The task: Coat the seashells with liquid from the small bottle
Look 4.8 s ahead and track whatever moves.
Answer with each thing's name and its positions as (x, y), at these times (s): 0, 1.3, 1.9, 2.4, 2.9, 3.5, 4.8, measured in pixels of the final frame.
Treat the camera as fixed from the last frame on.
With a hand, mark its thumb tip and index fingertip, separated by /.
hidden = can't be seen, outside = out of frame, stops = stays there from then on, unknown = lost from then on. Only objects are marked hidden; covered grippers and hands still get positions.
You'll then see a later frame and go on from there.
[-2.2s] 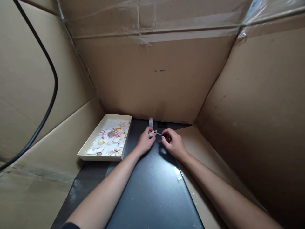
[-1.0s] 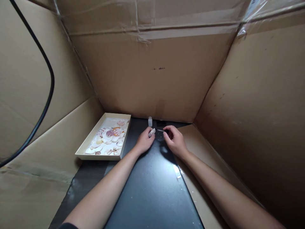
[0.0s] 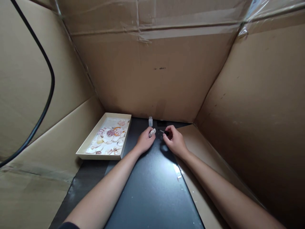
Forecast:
left hand: (155, 134)/(154, 134) (152, 132)/(153, 135) (152, 129)/(152, 133) (152, 131)/(153, 134) stops

